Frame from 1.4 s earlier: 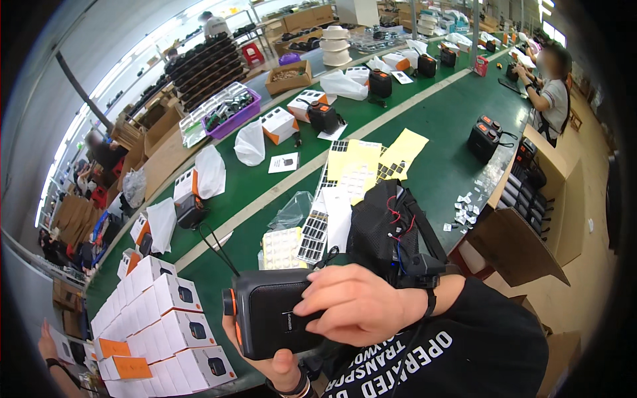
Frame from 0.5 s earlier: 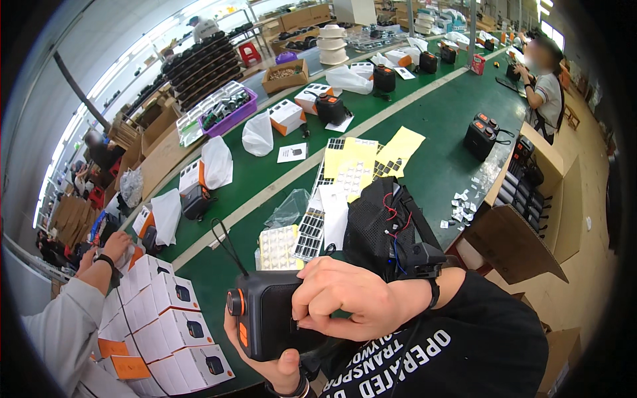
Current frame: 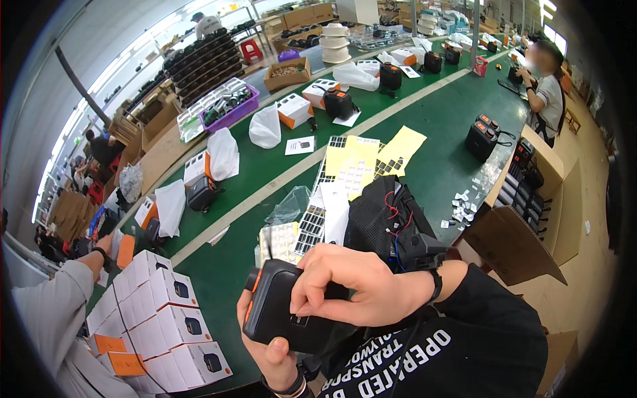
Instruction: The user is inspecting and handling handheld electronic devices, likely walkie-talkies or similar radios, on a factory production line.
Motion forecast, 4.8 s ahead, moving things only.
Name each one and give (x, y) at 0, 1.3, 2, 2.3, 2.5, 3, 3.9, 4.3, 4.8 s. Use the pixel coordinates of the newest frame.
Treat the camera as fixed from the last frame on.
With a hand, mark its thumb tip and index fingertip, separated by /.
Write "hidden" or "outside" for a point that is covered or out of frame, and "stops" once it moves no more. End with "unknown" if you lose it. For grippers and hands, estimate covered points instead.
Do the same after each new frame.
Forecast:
black speaker with orange buttons: (291, 308) (277, 317) (262, 321) (267, 323) (265, 324) (264, 324) (256, 323) (239, 306) (240, 296)
left hand: (280, 340)/(249, 286) (266, 345)/(253, 292) (259, 351)/(230, 297) (256, 347)/(242, 293) (253, 346)/(243, 292) (251, 347)/(242, 294) (259, 350)/(229, 299) (205, 314)/(230, 290) (217, 307)/(240, 283)
right hand: (305, 310)/(319, 304) (295, 314)/(286, 309) (294, 328)/(281, 329) (287, 327)/(300, 320) (277, 328)/(285, 318) (271, 327)/(275, 315) (264, 323)/(246, 276) (268, 277)/(250, 265) (251, 319)/(253, 256)

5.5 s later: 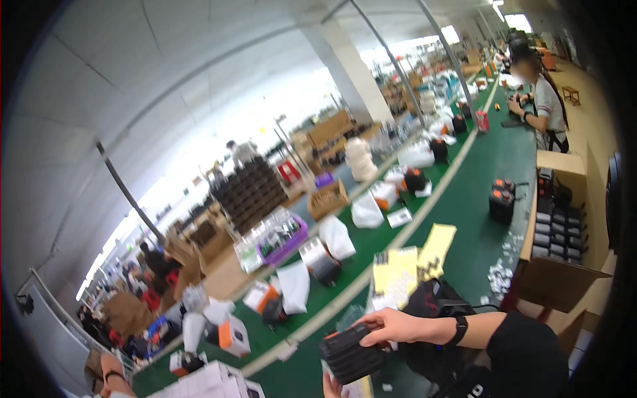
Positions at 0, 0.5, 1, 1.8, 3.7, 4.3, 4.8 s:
black speaker with orange buttons: (352, 353) (355, 233) (386, 211) stops
black speaker with orange buttons: (325, 269) (325, 269) (320, 272) (281, 332) (329, 372) (361, 279) (371, 236)
left hand: (326, 391)/(331, 369) outside/(276, 397) outside outside (320, 393)/(318, 374) outside outside
right hand: (358, 342)/(350, 330) (363, 240)/(372, 227) (328, 265)/(348, 263) (320, 338)/(308, 305) (343, 380)/(333, 358) (353, 252)/(355, 234) (332, 348)/(328, 342)

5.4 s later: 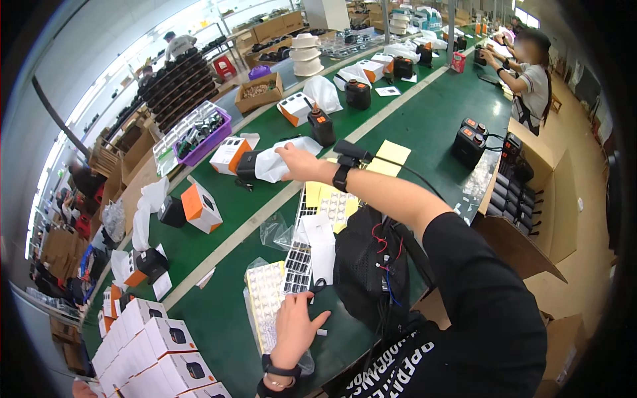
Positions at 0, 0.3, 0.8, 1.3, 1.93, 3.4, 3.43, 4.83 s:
black speaker with orange buttons: (248, 166) (248, 166) (263, 150) (253, 157) (243, 370) hidden hidden (240, 309)
black speaker with orange buttons: (172, 211) (172, 211) (172, 211) (172, 211) (172, 211) hidden hidden (259, 387)
white plastic bag: (279, 161) (284, 139) (336, 112) stops
coiled black cable: (317, 288) (292, 299) hidden hidden hidden hidden hidden hidden
left hand: (317, 312)/(310, 297) (294, 303)/(290, 291) (266, 286)/(233, 259) (226, 334)/(203, 319) (229, 377)/(241, 350) (261, 381)/(246, 358) (260, 381)/(246, 358) (292, 395)/(212, 355)
right hand: (285, 181)/(281, 158) (301, 143)/(304, 138) (264, 172)/(284, 149) (269, 178)/(269, 151) (197, 288)/(170, 246) (214, 183)/(197, 168) (214, 181)/(197, 166) (297, 386)/(263, 330)

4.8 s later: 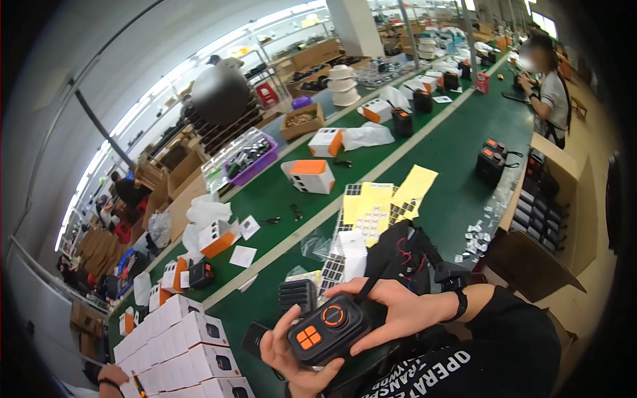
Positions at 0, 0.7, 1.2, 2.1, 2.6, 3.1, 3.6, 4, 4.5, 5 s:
black speaker with orange buttons: (328, 329) (315, 310) (309, 302) (323, 303) (318, 194) (328, 174) stops
black speaker with orange buttons: (201, 274) (201, 274) (201, 274) (201, 274) (201, 274) (201, 274) (228, 253) (233, 251) (217, 261) (300, 371)
left hand: (348, 362)/(274, 322) (279, 324)/(283, 302) (281, 313)/(309, 292) (309, 328)/(314, 312) (319, 390)/(333, 367) outside outside/(286, 396) outside/(260, 391) outside/(241, 397) (317, 395)/(282, 355)
right hand: (354, 352)/(328, 293) (361, 296)/(329, 277) (336, 336)/(325, 269) (337, 325)/(329, 279) (318, 202)/(321, 185) (282, 210)/(285, 194) (233, 265)/(248, 251) (231, 252)/(249, 246) (223, 267)/(235, 246) (328, 379)/(278, 342)

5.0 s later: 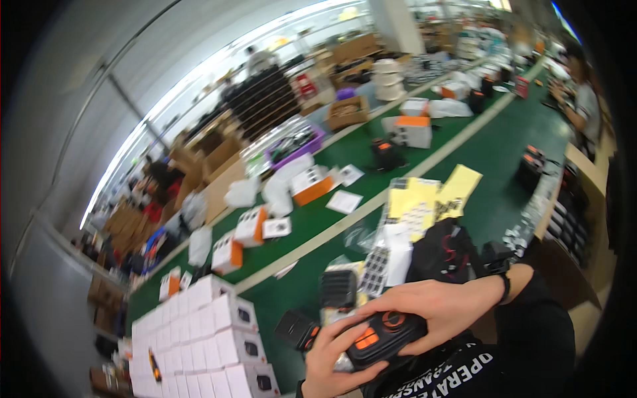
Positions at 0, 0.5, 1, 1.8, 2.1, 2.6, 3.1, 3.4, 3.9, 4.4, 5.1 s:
black speaker with orange buttons: (338, 289) (338, 289) (338, 289) (338, 289) (338, 289) (338, 289) (338, 289) (338, 289) (319, 294) (348, 345) (308, 322)
black speaker with orange buttons: (384, 336) (489, 262) (531, 224) (455, 239) (470, 240) (442, 248) (347, 187) (352, 179) stops
left hand: (383, 368)/(356, 324) (400, 323)/(375, 289) (405, 296)/(380, 261) (348, 277)/(375, 260) (344, 273)/(357, 251) (327, 287)/(330, 261) outside outside outside (343, 366)/(328, 309) (281, 315)/(284, 290)
right hand: (402, 348)/(363, 306) (430, 312)/(411, 261) (439, 287)/(425, 233) (396, 305)/(392, 241) (390, 309)/(406, 227) (379, 295)/(381, 236) (353, 198)/(364, 182) (327, 256)/(329, 227) (327, 313)/(318, 275) (361, 304)/(343, 323) (336, 322)/(328, 284)

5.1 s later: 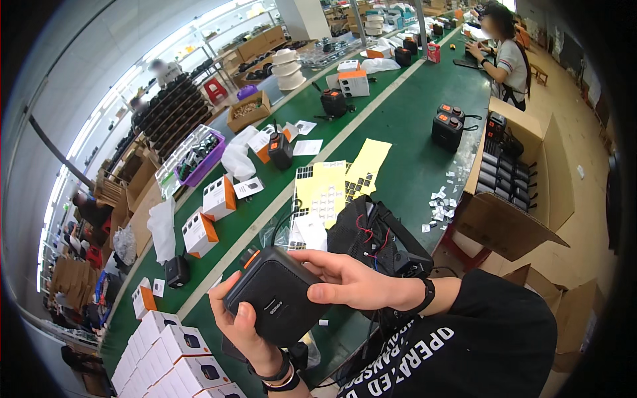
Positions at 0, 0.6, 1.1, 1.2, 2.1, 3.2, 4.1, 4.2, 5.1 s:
black speaker with orange buttons: (276, 297) (255, 289) (257, 299) (266, 308) (250, 286) (247, 213) (256, 183) stops
black speaker with orange buttons: (176, 272) (176, 272) (176, 272) (176, 272) (176, 272) (176, 272) (187, 255) (187, 254) (211, 325)
left hand: (243, 303)/(238, 277) (211, 298)/(232, 273) (250, 325)/(219, 294) (275, 332)/(224, 306) (224, 291)/(248, 274) outside/(123, 384) outside outside (240, 345)/(216, 310)
right hand: (306, 290)/(281, 258) (289, 295)/(268, 248) (295, 312)/(268, 254) (293, 328)/(268, 261) (263, 330)/(259, 260) (248, 226)/(254, 201) (202, 246)/(218, 227) (203, 246)/(218, 225) (250, 341)/(219, 289)

